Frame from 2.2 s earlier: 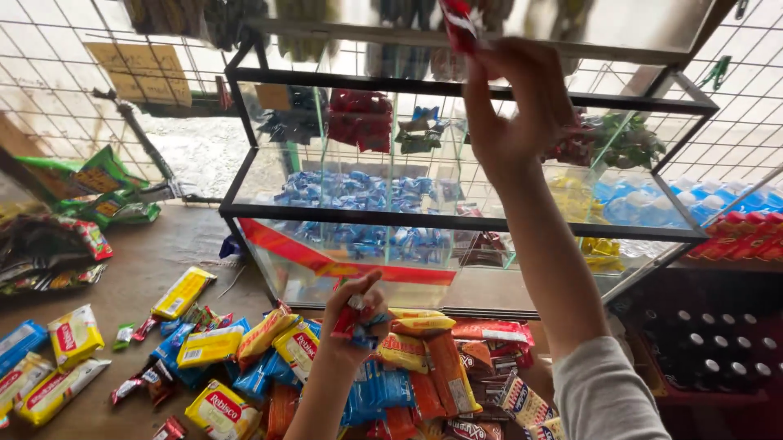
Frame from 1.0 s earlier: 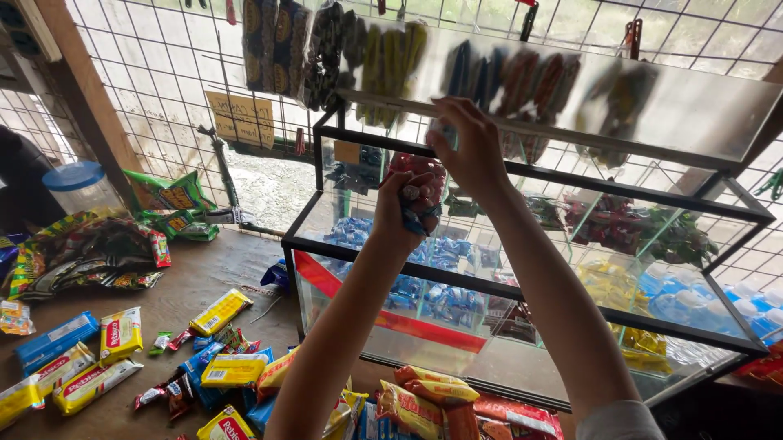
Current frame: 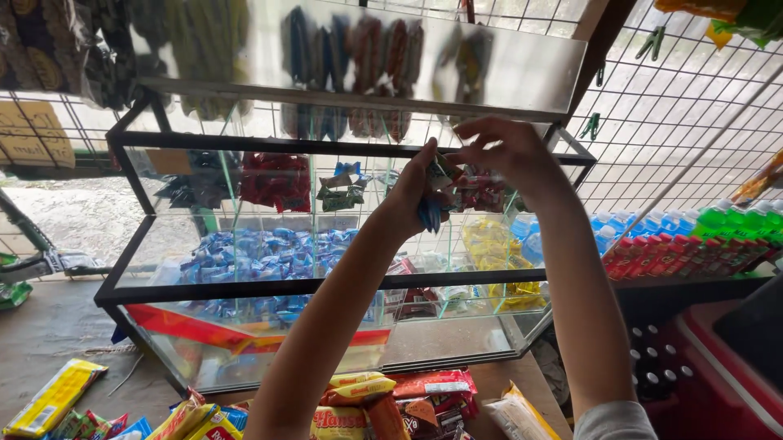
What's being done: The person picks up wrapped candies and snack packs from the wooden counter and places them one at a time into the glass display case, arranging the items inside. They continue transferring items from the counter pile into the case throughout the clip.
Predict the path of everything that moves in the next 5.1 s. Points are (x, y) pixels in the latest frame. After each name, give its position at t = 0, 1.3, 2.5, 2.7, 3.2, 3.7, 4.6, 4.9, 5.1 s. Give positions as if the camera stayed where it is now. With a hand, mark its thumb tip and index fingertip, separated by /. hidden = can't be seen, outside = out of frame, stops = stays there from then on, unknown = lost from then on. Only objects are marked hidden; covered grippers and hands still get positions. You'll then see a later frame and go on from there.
handful of assorted candies: (434, 189) (309, 287) (249, 226) (289, 199) (270, 177) (84, 224) (301, 181) (350, 160) (368, 158)
blue wrapped candy: hidden hidden hidden (316, 231) (313, 181) (172, 99) hidden hidden hidden
left hand: (431, 140)/(458, 166) (289, 237)/(321, 259) (209, 189)/(259, 198) (256, 174)/(288, 169) (237, 142)/(287, 140) (102, 212)/(127, 206) (308, 212)/(318, 157) (366, 188)/(354, 120) (383, 179)/(379, 136)
right hand: (464, 156)/(457, 134) outside (288, 270)/(290, 242) (327, 237)/(321, 226) (311, 190)/(314, 176) (181, 88)/(185, 85) (375, 93)/(376, 89) (415, 103)/(419, 94) (412, 123)/(414, 115)

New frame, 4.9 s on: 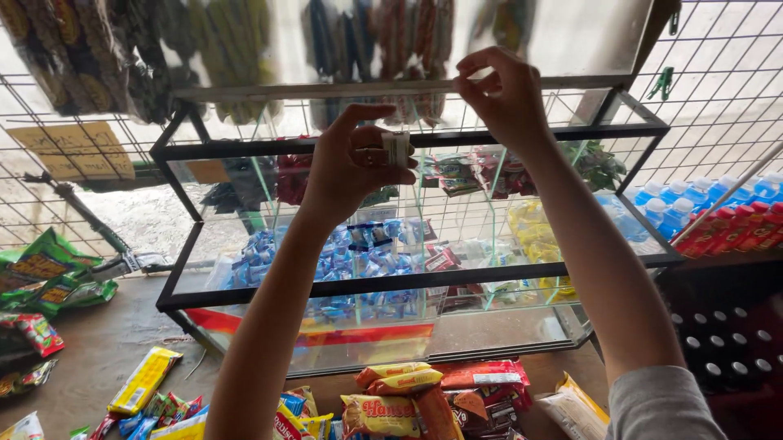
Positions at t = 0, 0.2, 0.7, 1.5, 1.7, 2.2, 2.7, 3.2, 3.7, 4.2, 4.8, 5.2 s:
sliding glass door with red tape: (321, 336) (321, 336) (321, 336) (321, 336) (321, 336) (321, 336) (321, 336) (357, 335) (434, 314) (442, 313) stops
handful of assorted candies: (394, 150) (411, 145) (430, 136) (438, 141) (514, 241) hidden hidden hidden hidden hidden hidden hidden
left hand: (412, 179)/(395, 107) (428, 167)/(421, 121) (420, 148)/(421, 118) (424, 156)/(423, 151) (416, 155)/(407, 151) (409, 214)/(404, 190) (367, 284)/(372, 272) (239, 351)/(233, 342) (265, 284)/(258, 247) (295, 438)/(288, 416) outside outside
right hand: (458, 80)/(462, 70) (456, 102)/(458, 94) (447, 137)/(447, 124) (454, 142)/(452, 127) (534, 226)/(548, 219) (516, 299)/(507, 296) (441, 303)/(469, 277) (473, 303)/(474, 299) (534, 290)/(542, 289) (528, 321)/(560, 302) outside (132, 434)/(126, 407)

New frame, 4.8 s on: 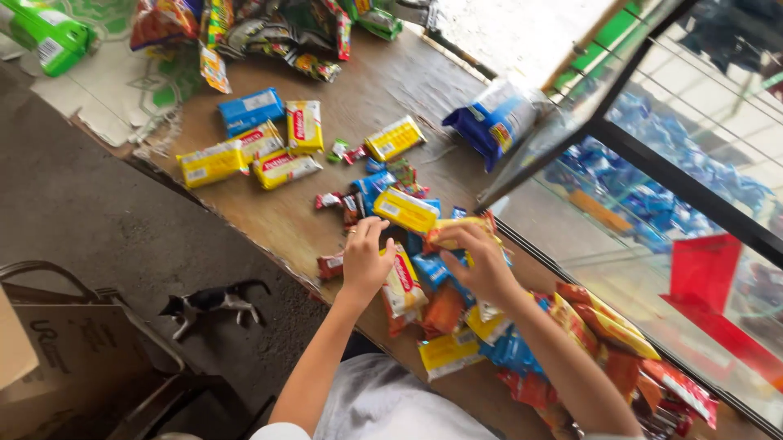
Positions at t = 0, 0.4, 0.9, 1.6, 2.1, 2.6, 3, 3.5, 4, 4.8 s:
bunch of blue and dark red candies: hidden hidden (345, 148) (371, 162) (375, 154) (409, 168) (543, 275) (659, 381) (606, 344) (565, 312)
green and red candy packets: hidden hidden hidden hidden (392, 160) (445, 166) (648, 332) outside outside outside
left hand: (392, 240)/(387, 223) (360, 214)/(349, 184) (347, 156)/(355, 144) (378, 166)/(369, 147) (377, 147)/(383, 143) (423, 167)/(433, 157) (562, 281)/(575, 272) (683, 397)/(694, 384) (629, 352)/(635, 335) (585, 316)/(586, 301)
right hand: (443, 255)/(441, 242) (380, 177)/(383, 152) (408, 165)/(396, 144) (384, 187)/(380, 160) (378, 166)/(385, 149) (435, 168)/(440, 147) (660, 328)/(661, 308) outside outside outside

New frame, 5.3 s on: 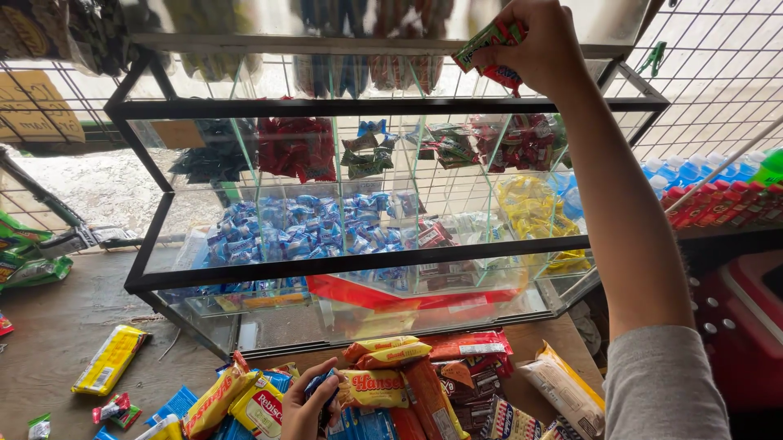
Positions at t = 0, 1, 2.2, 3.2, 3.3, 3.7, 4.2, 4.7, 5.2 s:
bunch of blue and dark red candies: (321, 389) (324, 387) (329, 366) (274, 389) (261, 387) (249, 388) (278, 389) (394, 368) (502, 294)
left hand: (332, 380)/(334, 362) (333, 379)/(334, 360) (336, 359)/(349, 331) (261, 354)/(290, 337) (245, 357)/(278, 338) (228, 368)/(259, 346) (262, 362)/(287, 357) (399, 376)/(397, 338) (406, 383)/(390, 349)
right hand: (476, 58)/(496, 27) (461, 36)/(478, 23) (481, 74)/(483, 63) (295, 351)/(282, 338) (275, 324)/(266, 314) (273, 368)/(253, 363) (408, 271)/(426, 280) (473, 310)/(466, 299) (511, 295)/(514, 283)

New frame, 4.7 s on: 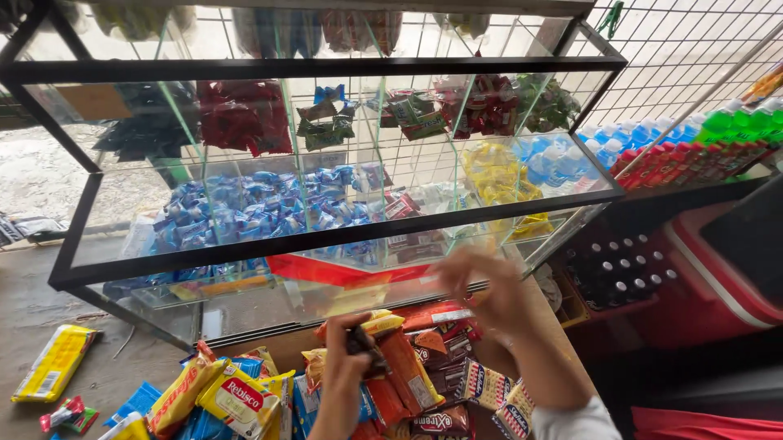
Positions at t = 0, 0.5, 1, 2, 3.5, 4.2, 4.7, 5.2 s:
sliding glass door with red tape: (367, 279) (367, 279) (367, 279) (385, 274) stops
bunch of blue and dark red candies: (365, 348) (467, 267) (422, 297) hidden hidden hidden hidden hidden
small dark red snack pack: outside outside outside outside outside (30, 437) outside outside
small bunch of green and blue candies: hidden hidden hidden hidden hidden (55, 400) (89, 402) (125, 405)
yellow cracker pack with barcode: (126, 430) (126, 430) (126, 430) (126, 430) (126, 430) (126, 430) outside outside
yellow-orange Hansel biscuit pack: (184, 391) (184, 391) (184, 391) (184, 391) (184, 391) (184, 391) (184, 391) (118, 411)
left hand: (370, 355)/(366, 318) (377, 362)/(359, 330) (353, 374)/(350, 349) outside outside (60, 435)/(64, 408) (137, 437)/(125, 423) (32, 437)/(30, 422)
right hand: (439, 285)/(432, 275) (476, 267)/(478, 255) (426, 296)/(425, 285) (472, 256)/(471, 255) (90, 432)/(74, 425) (61, 361)/(47, 372) (192, 369)/(195, 366) (108, 422)/(113, 404)

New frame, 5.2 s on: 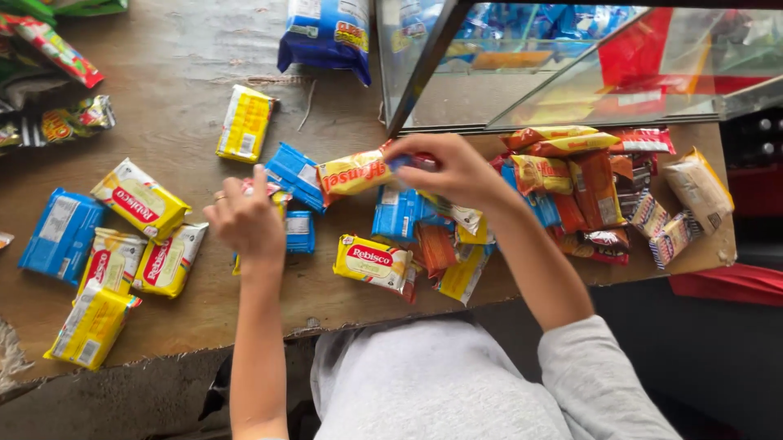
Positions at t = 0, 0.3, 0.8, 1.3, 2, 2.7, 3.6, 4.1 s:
small dark red snack pack: (379, 226) (408, 238) (338, 232) (406, 228) (512, 221) (714, 236) (719, 225) (722, 219)
small bunch of green and blue candies: (410, 163) (473, 219) (447, 222) (441, 261) (596, 243) (634, 240) (650, 194) (647, 211)
yellow cracker pack with barcode: (272, 220) (255, 233) stops
yellow Rebisco cracker pack: (372, 262) (398, 270) (288, 195) stops
yellow Rebisco cracker pack: (459, 214) (449, 195) (280, 278) (295, 275) stops
yellow-orange Hansel biscuit pack: (356, 172) (269, 122) stops
orange biscuit pack: (436, 248) (436, 248) (436, 248) (427, 218) (437, 233) stops
left hand: (256, 184)/(255, 169) (409, 247)/(407, 206) (333, 239)/(331, 208) (389, 252)/(387, 225) (485, 210)/(486, 191) (668, 244)/(665, 207) outside (693, 234)/(680, 198)
right hand: (401, 175)/(389, 161) (467, 224)/(477, 186) (437, 224)/(453, 180) (432, 271)/(435, 223) (579, 220)/(567, 218) (624, 202)/(612, 205) (628, 168)/(637, 181) (665, 166)/(636, 179)

